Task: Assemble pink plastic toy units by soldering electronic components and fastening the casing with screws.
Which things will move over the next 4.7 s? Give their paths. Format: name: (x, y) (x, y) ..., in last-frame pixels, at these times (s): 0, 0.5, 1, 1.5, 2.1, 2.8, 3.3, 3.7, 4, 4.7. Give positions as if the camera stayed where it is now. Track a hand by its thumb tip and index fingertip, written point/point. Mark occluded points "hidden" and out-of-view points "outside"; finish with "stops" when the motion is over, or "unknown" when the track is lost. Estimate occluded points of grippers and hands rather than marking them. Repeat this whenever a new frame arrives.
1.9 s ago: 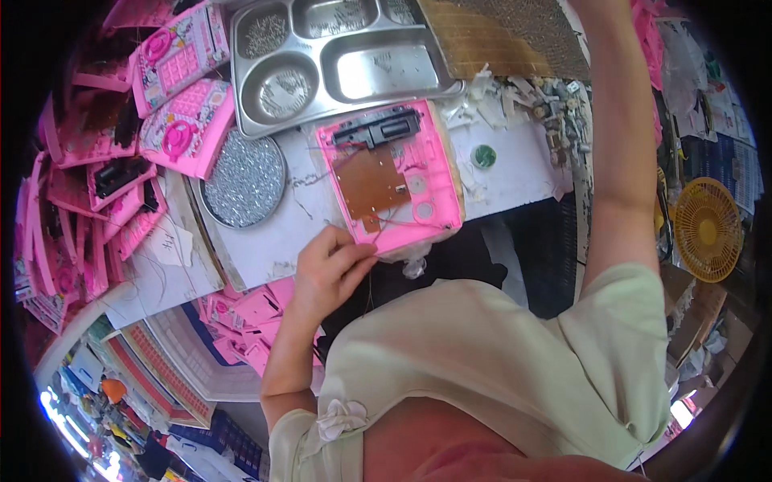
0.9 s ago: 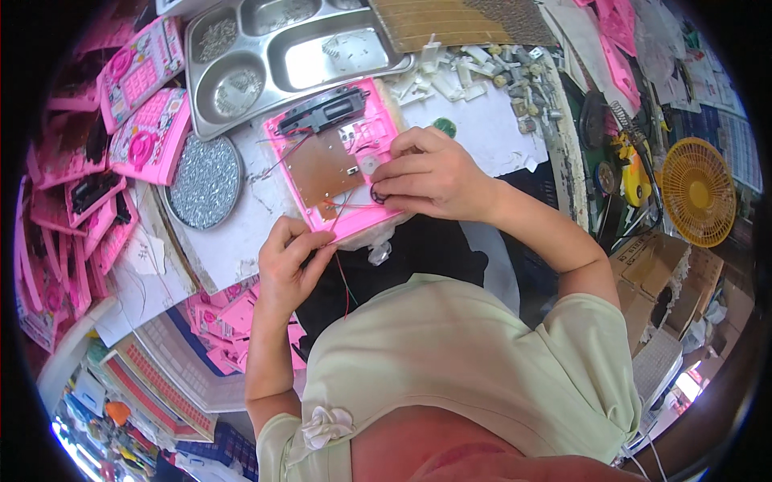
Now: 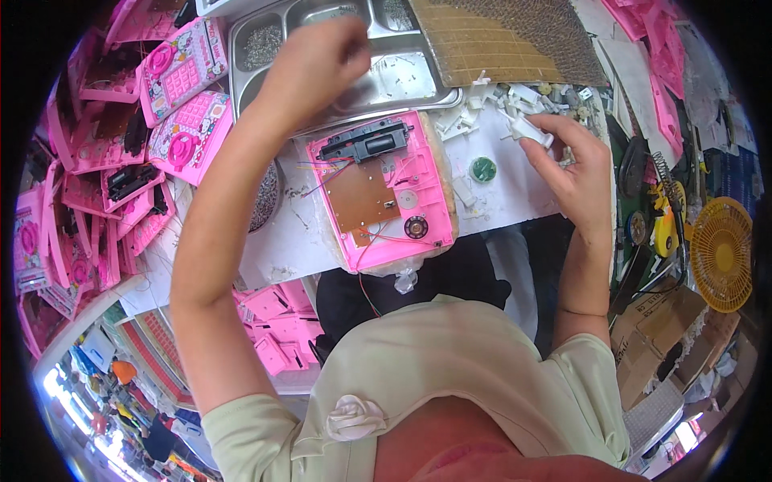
white plastic latch piece: (528, 130) (424, 214) (418, 264) (472, 245) (493, 223) (437, 198) (425, 199) stops
small metal spring: hidden (331, 210) (379, 254) (417, 240) (461, 223) (408, 199) (401, 198) (398, 198) (400, 197) hidden
left hand: (362, 58)/(363, 40) (319, 219)/(332, 180) (361, 243)/(365, 247) (403, 169)/(396, 163) (423, 185)/(412, 182) (376, 190)/(373, 184) (384, 198)/(378, 193) (385, 197)/(378, 194) (385, 198)/(378, 193) (374, 206)/(372, 202)
right hand: (523, 143)/(531, 122) (441, 224)/(427, 193) (437, 272)/(431, 254) (474, 263)/(471, 225) (491, 240)/(492, 207) (454, 207)/(448, 190) (450, 207)/(436, 188) (440, 214)/(430, 201) (443, 200)/(430, 183) (563, 166)/(572, 158)

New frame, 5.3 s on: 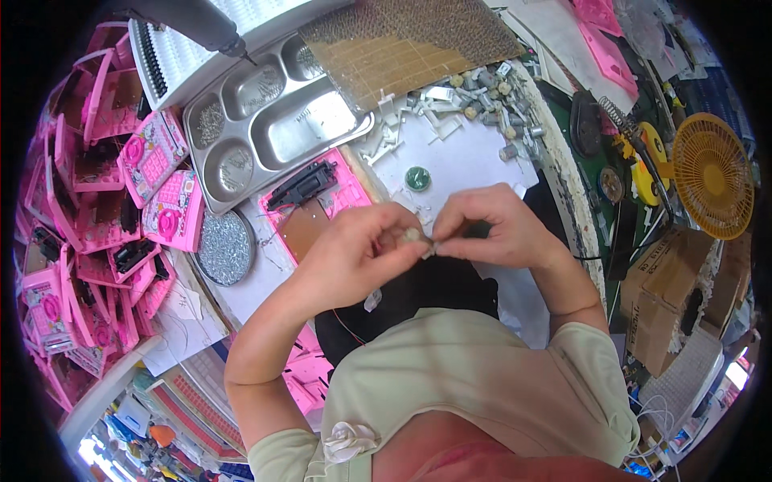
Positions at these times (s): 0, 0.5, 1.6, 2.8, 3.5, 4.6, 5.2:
small metal motor: (420, 241) (462, 194) (447, 199) hidden (370, 237) (373, 266) (413, 203)
left hand: (422, 249)/(414, 236) (399, 41)/(381, 40) (333, 44)/(318, 47) (341, 144)/(335, 136) (368, 260)/(352, 242) (352, 271)/(344, 264) (352, 204)/(342, 198)
right hand: (443, 258)/(442, 239) (467, 215)/(449, 174) (455, 219)/(438, 182) (437, 181)/(417, 168) (381, 259)/(363, 221) (382, 272)/(364, 260) (417, 214)/(404, 192)

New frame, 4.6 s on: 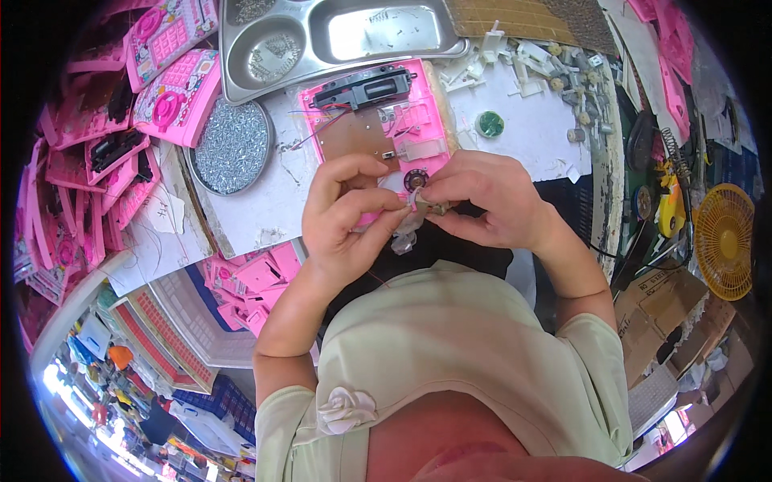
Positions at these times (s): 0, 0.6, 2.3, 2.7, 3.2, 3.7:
small metal motor: (432, 205) (492, 150) hidden hidden (416, 113) (420, 117)
left hand: (398, 205)/(397, 194) (414, 127)/(407, 117) (339, 153)/(337, 144) (336, 151)/(331, 144) (346, 143)/(335, 121) (396, 121)/(400, 117)
right hand: (434, 214)/(430, 195) (490, 162)/(491, 133) (364, 126)/(358, 113) (358, 129)/(343, 123) (414, 120)/(411, 107) (425, 122)/(425, 109)

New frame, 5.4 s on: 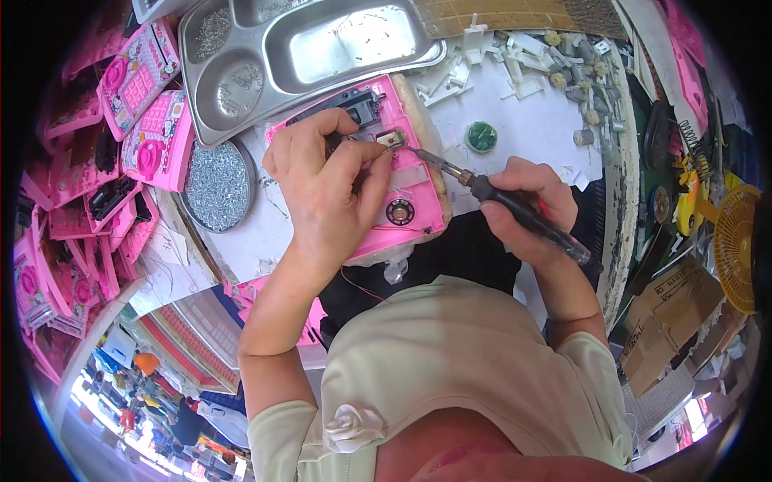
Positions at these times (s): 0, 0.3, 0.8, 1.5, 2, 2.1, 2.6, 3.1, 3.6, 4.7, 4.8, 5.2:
black soldering iron: (501, 199) (496, 196) (491, 195) (486, 209) (492, 213) (495, 212) (504, 208) (506, 190) (501, 192) (486, 185) (484, 187) (498, 187)
left hand: (381, 158)/(376, 154) (383, 160)/(375, 156) (382, 160)/(377, 156) (381, 158)/(375, 156) (381, 158)/(375, 156) (381, 158)/(375, 156) (381, 159)/(379, 142) (356, 150)/(353, 123) (367, 144)/(373, 130) (381, 149)/(381, 138) stops
right hand: (478, 207)/(495, 180) (479, 205)/(495, 179) (473, 205)/(490, 180) (470, 208)/(480, 198) (474, 209)/(488, 200) (475, 209)/(487, 198) (480, 204)/(495, 190) (483, 190)/(501, 172) (477, 194)/(492, 175) (466, 196)/(481, 173) (464, 196)/(479, 175) (474, 195)/(490, 181)

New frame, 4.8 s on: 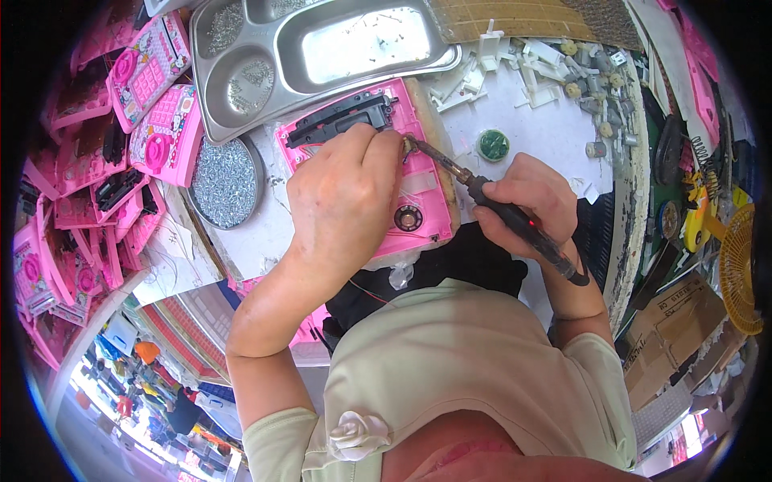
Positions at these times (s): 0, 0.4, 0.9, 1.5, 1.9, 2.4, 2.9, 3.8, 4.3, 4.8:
black soldering iron: (496, 202) (508, 204) (506, 204) (509, 201) (519, 201) (507, 198) (448, 160) (392, 120) (439, 134) (472, 198)
left hand: (391, 154)/(392, 144) (389, 154)/(392, 143) (390, 154)/(392, 142) (389, 153)/(390, 141) (344, 172)/(348, 151) (327, 187)/(329, 163) (344, 146)/(338, 131) (350, 149)/(356, 144) (344, 147)/(340, 146) (346, 155)/(339, 157)
right hand: (474, 205)/(490, 186) (484, 205)/(501, 192) (483, 204)/(500, 189) (486, 202)/(503, 187) (496, 201)/(515, 184) (490, 197)/(510, 180) (427, 184)/(439, 133) (377, 134)/(359, 83) (410, 153)/(418, 107) (454, 200)/(465, 175)

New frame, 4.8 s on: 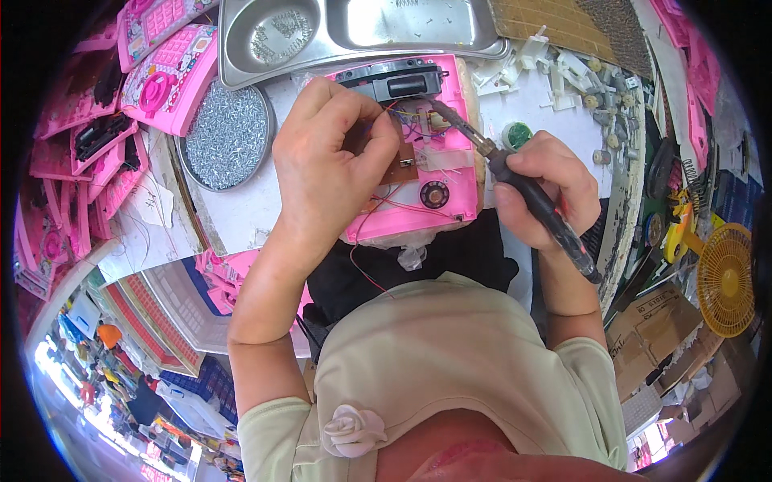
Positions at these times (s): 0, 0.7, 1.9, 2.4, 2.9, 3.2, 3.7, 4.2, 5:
black soldering iron: (514, 178) (492, 176) (506, 152) (501, 151) (506, 149) (541, 175) (585, 178) (555, 157) (526, 151)
left hand: (381, 120)/(375, 119) (382, 117)/(372, 123) (383, 117)/(374, 120) (384, 113)/(373, 118) (385, 113)/(372, 117) (386, 113)/(373, 117) (408, 167)/(416, 146) (425, 156)/(422, 147) (425, 164)/(423, 153)
right hand: (490, 179)/(516, 154) (466, 176)/(479, 153) (489, 159)/(495, 134) (485, 156)/(488, 133) (492, 158)/(500, 128) (528, 185)/(547, 152) (572, 191)/(594, 159) (566, 164)/(558, 139) (487, 174)/(508, 128)

